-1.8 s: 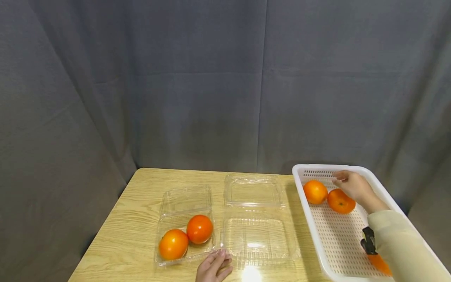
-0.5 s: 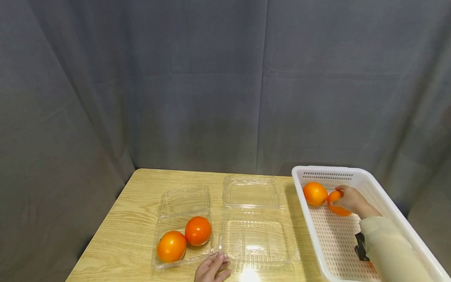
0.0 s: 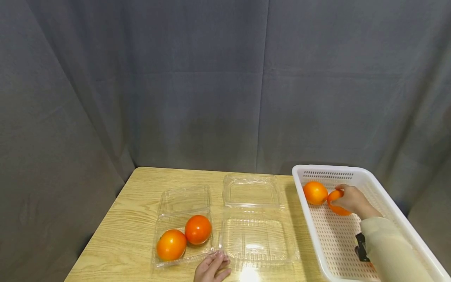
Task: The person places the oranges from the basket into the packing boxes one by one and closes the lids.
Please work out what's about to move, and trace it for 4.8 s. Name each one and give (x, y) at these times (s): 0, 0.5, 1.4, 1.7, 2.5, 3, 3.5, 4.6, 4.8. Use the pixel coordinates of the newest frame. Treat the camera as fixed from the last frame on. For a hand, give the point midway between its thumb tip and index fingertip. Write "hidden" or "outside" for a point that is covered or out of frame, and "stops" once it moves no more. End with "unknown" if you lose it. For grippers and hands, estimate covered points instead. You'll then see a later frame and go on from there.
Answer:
round orange fruit: (340, 203) (343, 201) (335, 197) (325, 195) (285, 204) (261, 211) (246, 217) (237, 227) (237, 227)
right hand: (329, 193) (333, 192) (325, 188) (315, 186) (278, 195) (255, 203) (241, 208) (232, 221) (231, 221)

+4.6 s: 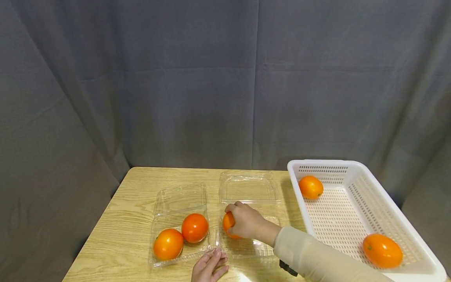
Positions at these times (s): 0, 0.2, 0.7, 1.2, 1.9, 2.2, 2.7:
right hand: (229, 217) (228, 218) (230, 214) (236, 205) (257, 185) (271, 178) (292, 172)

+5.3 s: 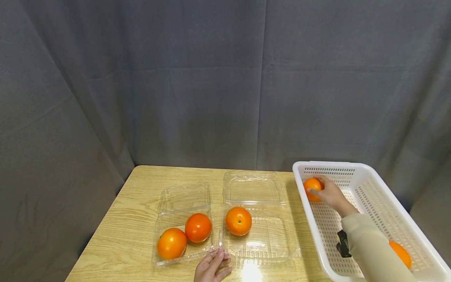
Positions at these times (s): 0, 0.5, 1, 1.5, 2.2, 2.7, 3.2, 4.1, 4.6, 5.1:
round orange fruit: (315, 190) (315, 191) (316, 189) (321, 186) (317, 183) (306, 186) (290, 195) (270, 216) (268, 223) (268, 224)
right hand: (307, 181) (307, 181) (310, 179) (315, 176) (311, 173) (301, 177) (286, 185) (265, 207) (262, 214) (261, 216)

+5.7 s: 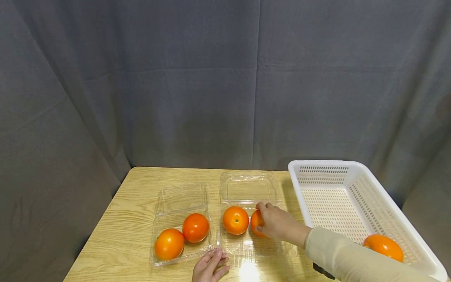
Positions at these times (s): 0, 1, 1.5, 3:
right hand: (256, 215) (263, 206) (274, 197) (334, 210)

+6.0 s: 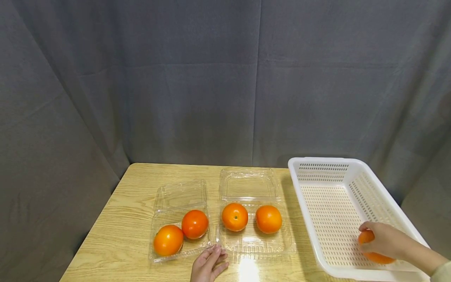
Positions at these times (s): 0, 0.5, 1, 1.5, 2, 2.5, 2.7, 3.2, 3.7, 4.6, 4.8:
round orange fruit: (376, 247) (364, 231) (346, 226) (329, 219) (304, 219) (281, 225) (275, 226) (267, 227) (257, 231) (250, 236) (250, 236)
right hand: (351, 233) (343, 216) (330, 209) (316, 204) (293, 205) (271, 208) (266, 209) (258, 212) (247, 219) (242, 229) (243, 230)

